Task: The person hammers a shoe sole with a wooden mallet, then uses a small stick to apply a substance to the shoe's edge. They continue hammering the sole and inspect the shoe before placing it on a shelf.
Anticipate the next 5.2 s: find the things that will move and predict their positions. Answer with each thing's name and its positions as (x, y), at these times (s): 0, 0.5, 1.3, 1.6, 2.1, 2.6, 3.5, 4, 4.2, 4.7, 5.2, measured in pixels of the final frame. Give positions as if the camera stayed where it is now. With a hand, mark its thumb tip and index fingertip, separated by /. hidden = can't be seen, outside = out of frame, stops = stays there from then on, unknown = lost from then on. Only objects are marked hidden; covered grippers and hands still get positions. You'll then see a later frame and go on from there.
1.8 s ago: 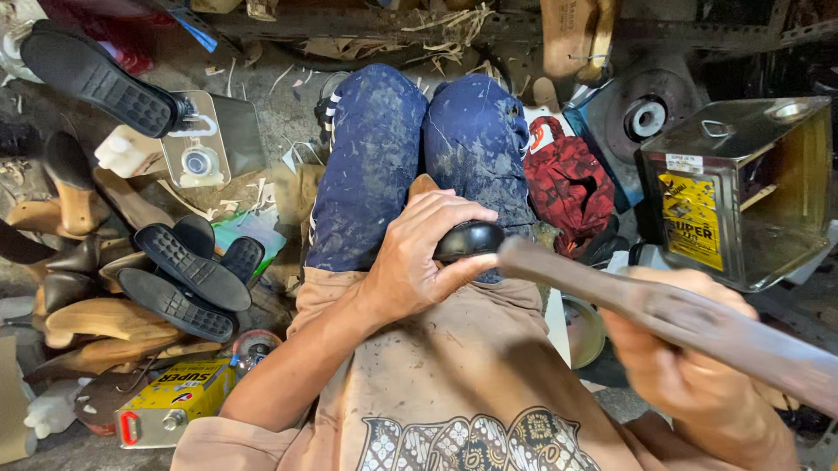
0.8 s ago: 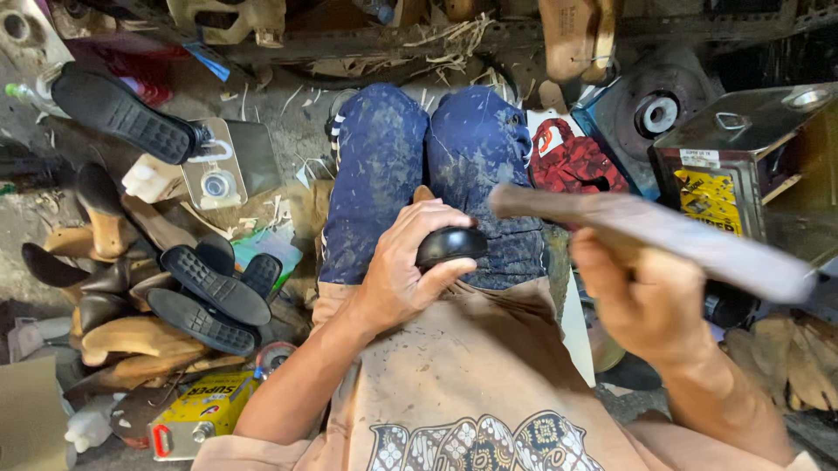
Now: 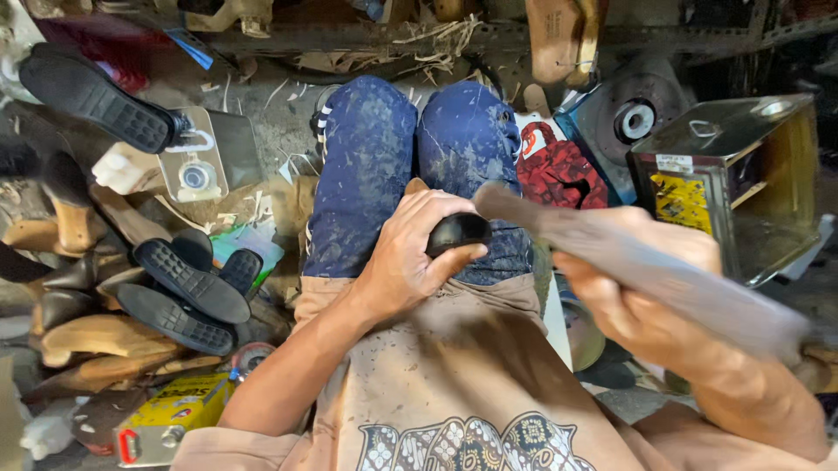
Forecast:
hammer with wooden handle: (622, 255) (595, 258) (618, 216) (620, 207) (616, 219) (592, 222) (559, 228) outside outside outside outside
black cut-out shoe on wooden last: (453, 232) (451, 234) (443, 232) (434, 234) (431, 237) (426, 242) (403, 240) (340, 239) (326, 265) (291, 264) (330, 301)
left hand: (484, 254)/(473, 215) (480, 258)/(470, 219) (471, 256)/(461, 219) (463, 261)/(457, 222) (453, 261)/(452, 225) (447, 268)/(446, 231) (417, 270)/(424, 224) (264, 219)/(276, 200) (266, 260)/(355, 190) (215, 254)/(282, 217) (260, 284)/(328, 241)
right hand: (572, 264)/(553, 243) (551, 265)/(545, 241) (564, 251)/(556, 224) (568, 247)/(562, 230) (571, 256)/(569, 271) (545, 250)/(552, 252) (535, 240)/(528, 304) outside outside (536, 134)/(544, 104) (535, 141)/(537, 122)

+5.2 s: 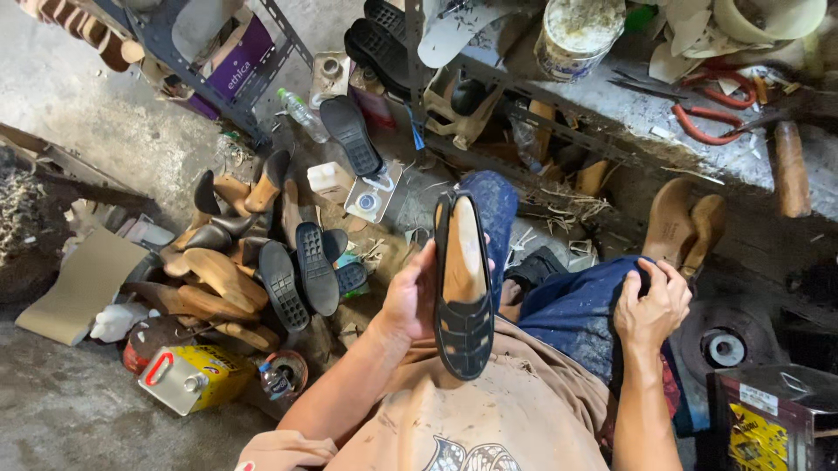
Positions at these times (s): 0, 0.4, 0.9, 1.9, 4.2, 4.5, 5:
black cut-out shoe on wooden last: (462, 285) (481, 294) (454, 268) (428, 232) hidden hidden hidden
left hand: (433, 248)/(484, 248) (455, 250)/(500, 251) (428, 220)/(477, 223) (414, 222)/(406, 217) (508, 243)/(506, 220) (530, 264)/(532, 224) (502, 258)/(508, 226)

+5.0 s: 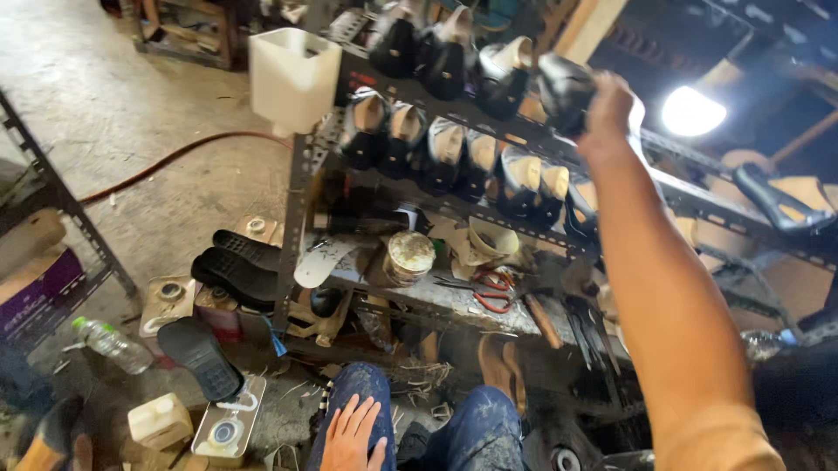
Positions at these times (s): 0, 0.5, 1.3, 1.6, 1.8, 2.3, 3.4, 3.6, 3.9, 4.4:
black shoe on last with white insole: (567, 92) (503, 384) (382, 393) (362, 396) (363, 393) (388, 392) (352, 392) (354, 396) (372, 387) (403, 383)
dark metal pincers: (584, 334) (584, 334) (581, 320) (576, 318) (561, 353) outside (490, 267) (493, 299) (525, 283) (452, 429)
left hand: (387, 444)/(384, 409) (449, 383)/(446, 316) (393, 381)/(360, 340) (371, 377)/(347, 349) (370, 375)/(344, 349) (404, 392)/(369, 343) (355, 377)/(334, 351) (355, 380)/(329, 345) (355, 369)/(353, 341) (399, 390)/(393, 353)
right hand: (594, 81)/(587, 79) (561, 439)/(508, 410) (578, 336)/(589, 329) (582, 335)/(584, 332) (554, 370)/(552, 376) outside (495, 274)/(490, 271) (497, 308)/(488, 289) (513, 308)/(509, 289) (485, 451)/(446, 451)

